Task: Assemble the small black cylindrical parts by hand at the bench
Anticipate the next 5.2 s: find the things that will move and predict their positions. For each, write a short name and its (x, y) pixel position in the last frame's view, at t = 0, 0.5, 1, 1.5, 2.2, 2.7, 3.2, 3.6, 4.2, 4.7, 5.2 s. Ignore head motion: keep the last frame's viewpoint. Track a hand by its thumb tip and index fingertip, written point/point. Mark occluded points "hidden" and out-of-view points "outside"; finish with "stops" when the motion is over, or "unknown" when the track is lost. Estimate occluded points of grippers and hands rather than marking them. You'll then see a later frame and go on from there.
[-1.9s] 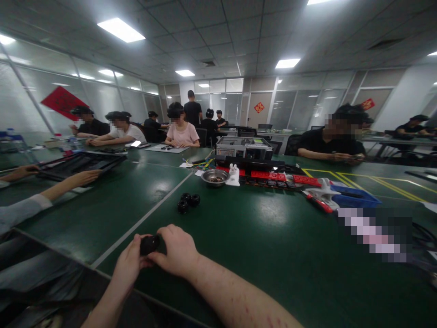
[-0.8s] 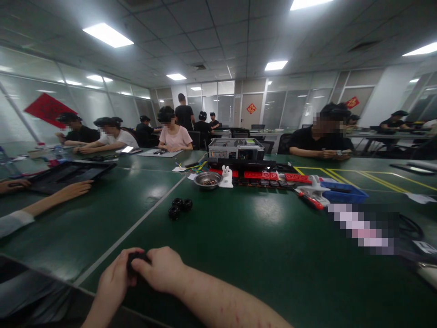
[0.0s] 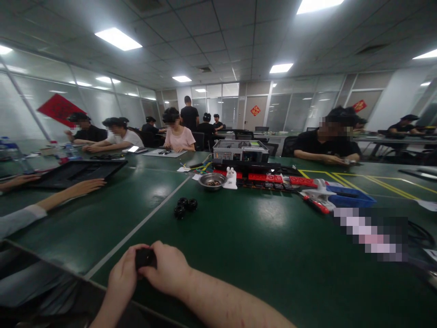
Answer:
small black cylindrical part: (145, 259) (147, 257) (146, 261) (140, 265) (149, 257) (148, 259) (150, 255) (172, 228) (189, 212) (186, 216) (186, 216)
left hand: (124, 247)/(134, 248) (126, 248)/(136, 248) (129, 243)/(134, 256) (127, 239)/(133, 267) (130, 248)/(136, 249) unknown
right hand: (129, 268)/(141, 251) (126, 266)/(144, 247) (124, 275)/(139, 259) (130, 275)/(136, 257) (129, 265)/(139, 252) (135, 268)/(142, 249) (133, 263)/(143, 245) (158, 228)/(163, 218) (174, 213)/(184, 206) (206, 201)/(207, 201) (237, 199)/(232, 207)

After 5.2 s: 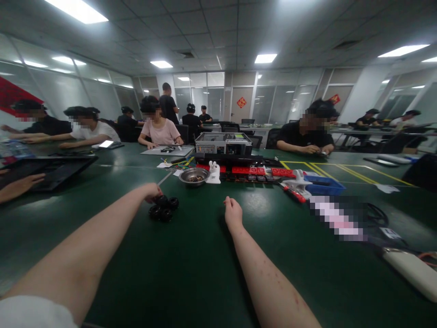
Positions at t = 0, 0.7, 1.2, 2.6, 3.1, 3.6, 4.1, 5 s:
small black cylindrical part: (162, 201) (157, 200) hidden (250, 224) (253, 230) (249, 226) stops
left hand: (152, 191)/(152, 191) (153, 198)/(151, 194) (186, 185)/(178, 185) (240, 214)/(237, 214) (238, 215)/(238, 216) (230, 211)/(236, 221) (237, 215)/(239, 210) (237, 216)/(237, 210)
right hand: (219, 194)/(215, 202) (218, 194)/(214, 203) (216, 195)/(213, 204) (244, 210)/(235, 220) (242, 210)/(238, 227) (232, 220)/(236, 212) (241, 210)/(236, 221) (243, 209)/(240, 221)

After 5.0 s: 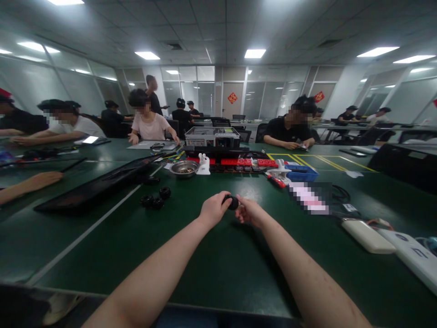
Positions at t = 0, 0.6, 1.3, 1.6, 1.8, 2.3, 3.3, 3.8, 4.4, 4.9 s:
small black cylindrical part: (232, 202) (225, 199) (228, 198) (223, 198) (228, 200) (224, 201) (225, 197) (227, 202) stops
left hand: (220, 197)/(221, 193) (214, 189)/(216, 195) (212, 188)/(221, 197) (221, 197)/(216, 190) (224, 204)/(220, 192) (212, 188)/(214, 189) (211, 188)/(215, 191) (224, 205)/(223, 195) (212, 188)/(219, 196) (223, 203)/(220, 195)
right hand: (227, 193)/(224, 203) (220, 200)/(223, 187) (219, 203)/(220, 191) (227, 192)/(224, 195) (225, 194)/(225, 203) (219, 201)/(218, 199) (217, 203)/(222, 182) (222, 196)/(220, 197) (218, 205)/(215, 190) (225, 193)/(219, 203)

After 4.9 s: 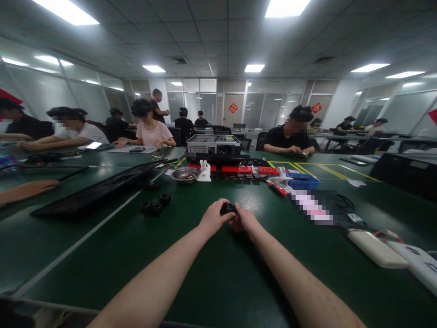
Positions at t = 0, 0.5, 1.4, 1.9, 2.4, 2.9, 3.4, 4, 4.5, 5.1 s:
left hand: (224, 210)/(221, 202) (214, 196)/(217, 201) (217, 200)/(216, 201) (218, 208)/(218, 198) (213, 197)/(216, 202) (215, 207)/(216, 200) (217, 199)/(220, 204) (218, 204)/(217, 205) (227, 211)/(222, 202) (219, 199)/(220, 207)
right hand: (227, 200)/(220, 211) (217, 215)/(217, 196) (220, 215)/(220, 203) (226, 200)/(223, 217) (217, 217)/(215, 199) (224, 202)/(221, 214) (219, 215)/(217, 199) (287, 196)/(293, 192) (239, 195)/(236, 202) (223, 217)/(221, 203)

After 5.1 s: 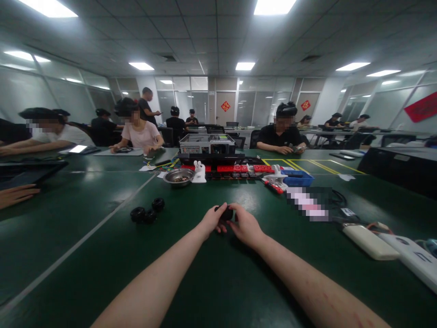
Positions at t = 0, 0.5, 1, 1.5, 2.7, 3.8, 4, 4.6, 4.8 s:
left hand: (216, 201)/(217, 209) (221, 212)/(218, 206) (217, 203)/(217, 205) (217, 209)/(214, 205) (218, 212)/(217, 204) (219, 211)/(218, 204) (216, 202)/(216, 204) (218, 209)/(216, 202) (219, 205)/(217, 203)
right hand: (220, 220)/(218, 205) (230, 203)/(226, 214) (224, 219)/(219, 206) (227, 207)/(229, 219) (225, 208)/(224, 222) (222, 212)/(223, 220) (221, 219)/(220, 207) (223, 210)/(223, 220) (225, 208)/(225, 220)

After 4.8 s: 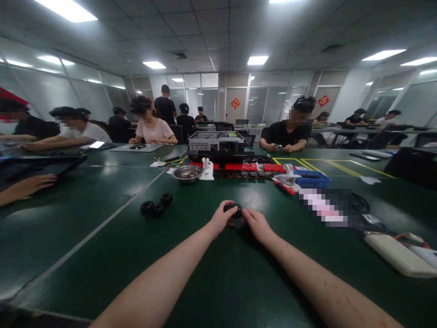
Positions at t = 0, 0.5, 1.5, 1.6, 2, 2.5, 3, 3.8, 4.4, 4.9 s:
left hand: (227, 205)/(225, 201) (225, 202)/(224, 204) (224, 204)/(223, 202) (225, 206)/(224, 201) (224, 201)/(225, 202) (227, 205)/(224, 205) (227, 203)/(225, 203) (228, 209)/(228, 203) (226, 206)/(224, 200) (220, 198)/(224, 203)
right hand: (233, 207)/(233, 219) (228, 219)/(226, 203) (228, 215)/(229, 200) (230, 210)/(229, 206) (230, 213)/(228, 212) (228, 216)/(229, 200) (230, 215)/(229, 207) (231, 209)/(233, 216) (234, 206)/(233, 218) (229, 218)/(226, 203)

